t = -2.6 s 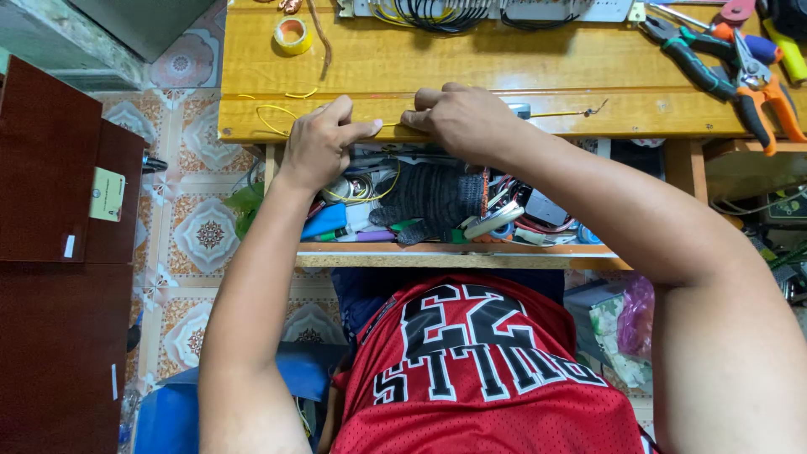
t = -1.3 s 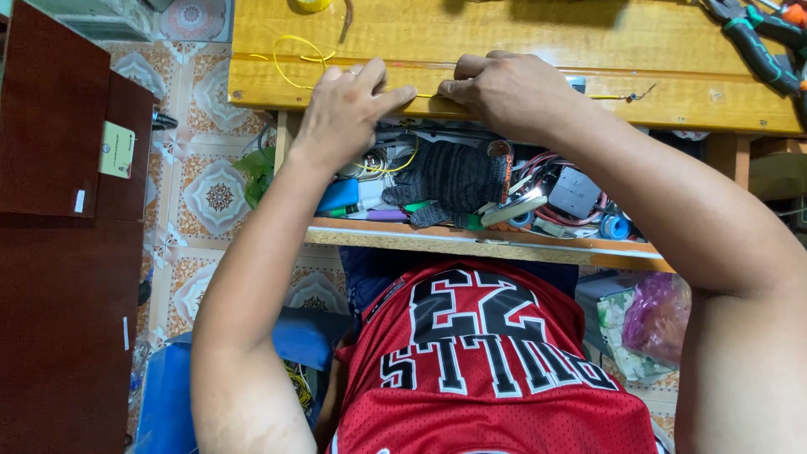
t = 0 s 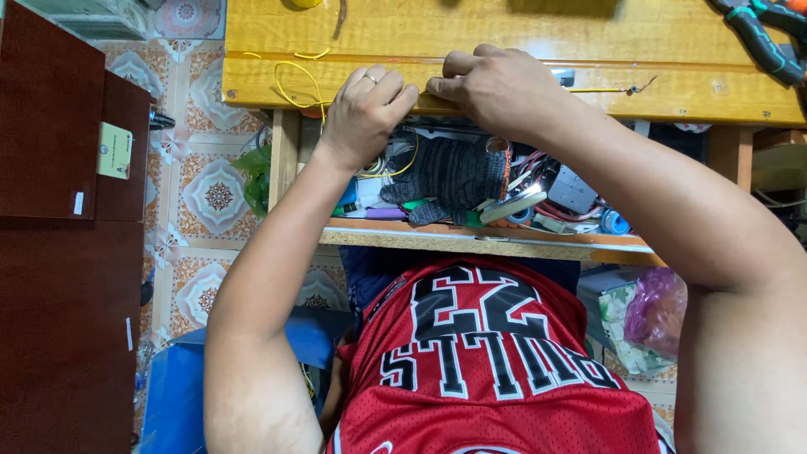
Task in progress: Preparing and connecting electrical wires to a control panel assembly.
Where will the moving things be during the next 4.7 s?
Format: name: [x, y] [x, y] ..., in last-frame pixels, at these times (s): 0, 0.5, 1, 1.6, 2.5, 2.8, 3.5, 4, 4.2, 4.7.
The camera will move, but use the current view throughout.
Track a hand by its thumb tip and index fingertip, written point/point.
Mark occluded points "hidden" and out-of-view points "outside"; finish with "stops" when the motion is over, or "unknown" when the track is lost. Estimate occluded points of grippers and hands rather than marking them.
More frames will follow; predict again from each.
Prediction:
silver utility knife: [562, 78] [580, 79] [572, 82] [573, 79] [569, 93] [573, 88] [574, 93] [573, 92] [573, 93] [575, 84]
right hand: [450, 102]/[431, 83] [478, 99]/[446, 82] [464, 109]/[441, 84] [456, 97]/[439, 85] [460, 100]/[440, 87] [471, 103]/[441, 83] [452, 97]/[446, 95] [463, 102]/[444, 88] [467, 102]/[447, 91] [492, 148]/[441, 85]

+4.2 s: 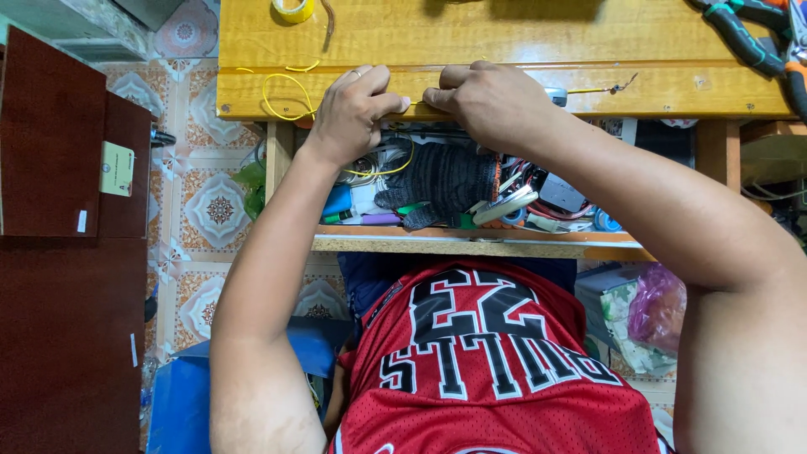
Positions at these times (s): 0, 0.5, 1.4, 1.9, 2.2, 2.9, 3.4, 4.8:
silver utility knife: [556, 96] [558, 87] [560, 92] [561, 86] [566, 81] [567, 97] [566, 95] [576, 89]
left hand: [381, 103]/[397, 107] [378, 107]/[396, 107] [387, 101]/[411, 100] [384, 103]/[411, 100] [382, 106]/[410, 101] [382, 105]/[421, 100] [381, 106]/[419, 99] [389, 118]/[411, 107]
right hand: [454, 108]/[434, 99] [481, 152]/[428, 93] [468, 125]/[430, 92] [464, 109]/[430, 91] [457, 108]/[434, 89] [470, 112]/[444, 98] [476, 120]/[437, 93] [474, 101]/[448, 100]

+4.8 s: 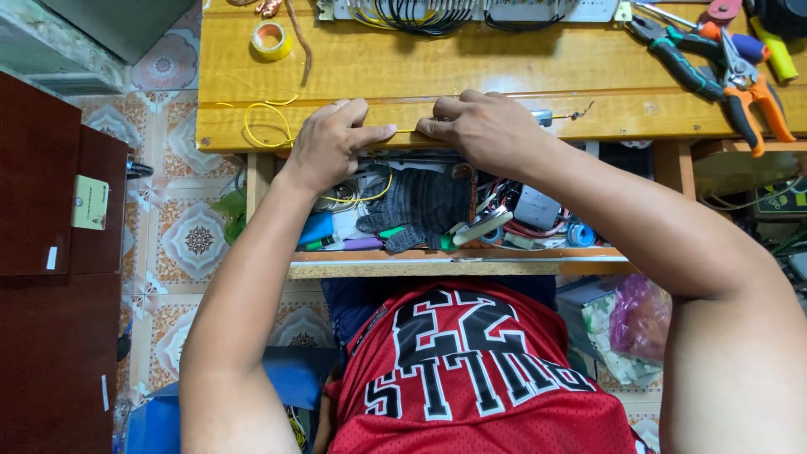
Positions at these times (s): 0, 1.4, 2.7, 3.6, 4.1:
long yellow wire: [406, 131] [403, 131] [421, 131] [425, 132] [431, 130]
silver utility knife: [541, 117] [549, 118] [551, 114] [555, 102] [574, 111]
left hand: [369, 147]/[390, 136] [368, 143]/[385, 122] [387, 127]/[406, 131] [384, 135]/[405, 135] [381, 139]/[412, 130]
right hand: [449, 129]/[424, 129] [454, 131]/[434, 130] [453, 162]/[429, 122] [461, 137]/[433, 126] [472, 133]/[450, 116]

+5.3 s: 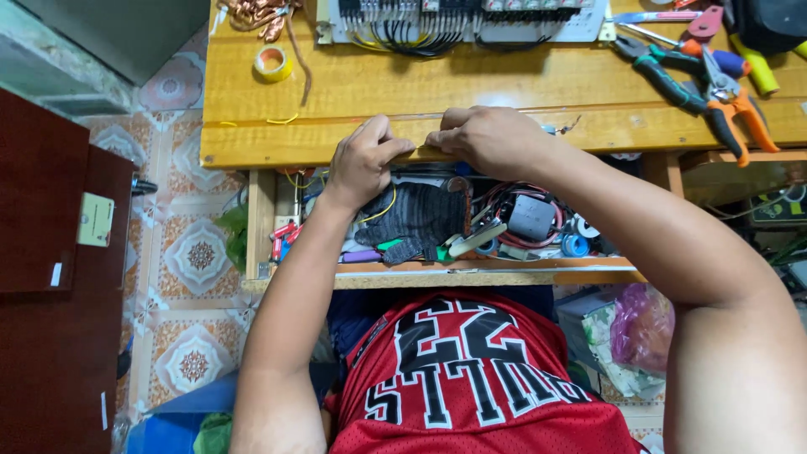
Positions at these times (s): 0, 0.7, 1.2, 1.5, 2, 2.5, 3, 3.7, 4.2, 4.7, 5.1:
silver utility knife: [549, 129] [546, 131] [551, 128] [549, 122] [562, 121] [560, 127] [552, 127] [554, 127] [565, 132] [568, 130] [571, 128]
right hand: [446, 150]/[442, 151] [447, 148]/[441, 149] [460, 153]/[433, 142] [452, 173]/[431, 140] [471, 149]/[443, 134] [464, 151]/[445, 134] [454, 154]/[438, 140] [456, 154]/[437, 139] [472, 153]/[445, 137] [475, 150]/[446, 133] [478, 149]/[448, 135]

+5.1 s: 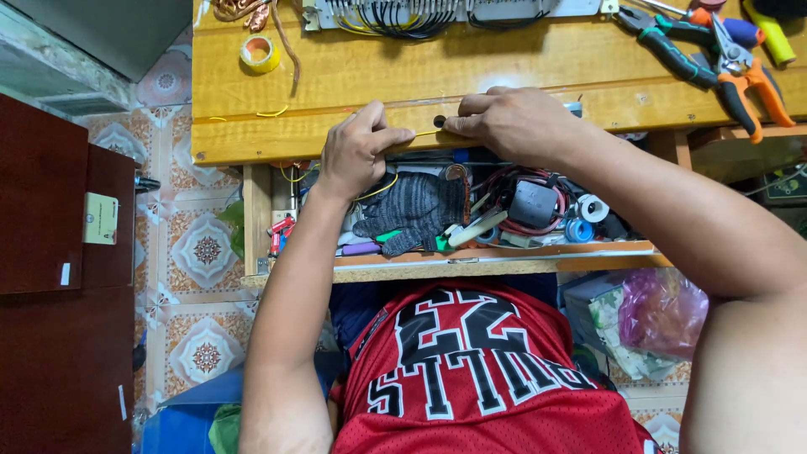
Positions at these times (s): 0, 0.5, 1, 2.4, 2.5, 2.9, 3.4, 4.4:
long yellow wire: [426, 132] [430, 133] [434, 132] [442, 131] stops
silver utility knife: [574, 110] [582, 100] [589, 109] [579, 112] [578, 112] [580, 111] [579, 107] [597, 103]
left hand: [388, 135]/[411, 135] [395, 134]/[411, 136] [379, 140]/[412, 132] [406, 134]/[427, 136] stops
right hand: [476, 135]/[445, 122] [479, 134]/[450, 115] [488, 134]/[461, 119] [478, 138]/[451, 122] [480, 138]/[451, 122] [481, 136]/[451, 121] [483, 127]/[458, 132] [501, 135]/[464, 120]

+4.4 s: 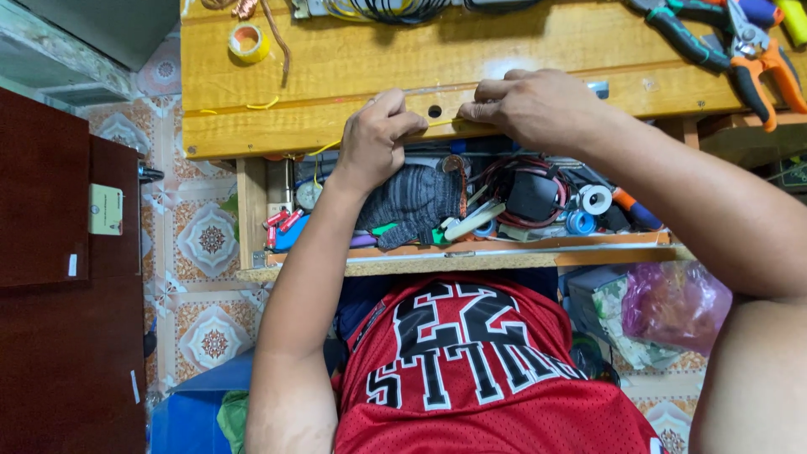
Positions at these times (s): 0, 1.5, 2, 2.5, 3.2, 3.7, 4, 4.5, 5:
long yellow wire: [440, 124] [445, 120] [447, 120] [449, 121] [455, 126] [462, 120] stops
silver utility knife: [598, 90] [594, 92] [598, 97] [605, 93] [612, 99] [612, 100] [608, 96] [605, 88] [606, 80]
left hand: [401, 125]/[419, 128] [406, 127]/[434, 124] [403, 127]/[433, 123] [398, 130]/[433, 124] [433, 123]/[444, 113] [423, 123]/[450, 118] [428, 122]/[444, 127] [432, 119]/[444, 127] [423, 122]/[448, 121]

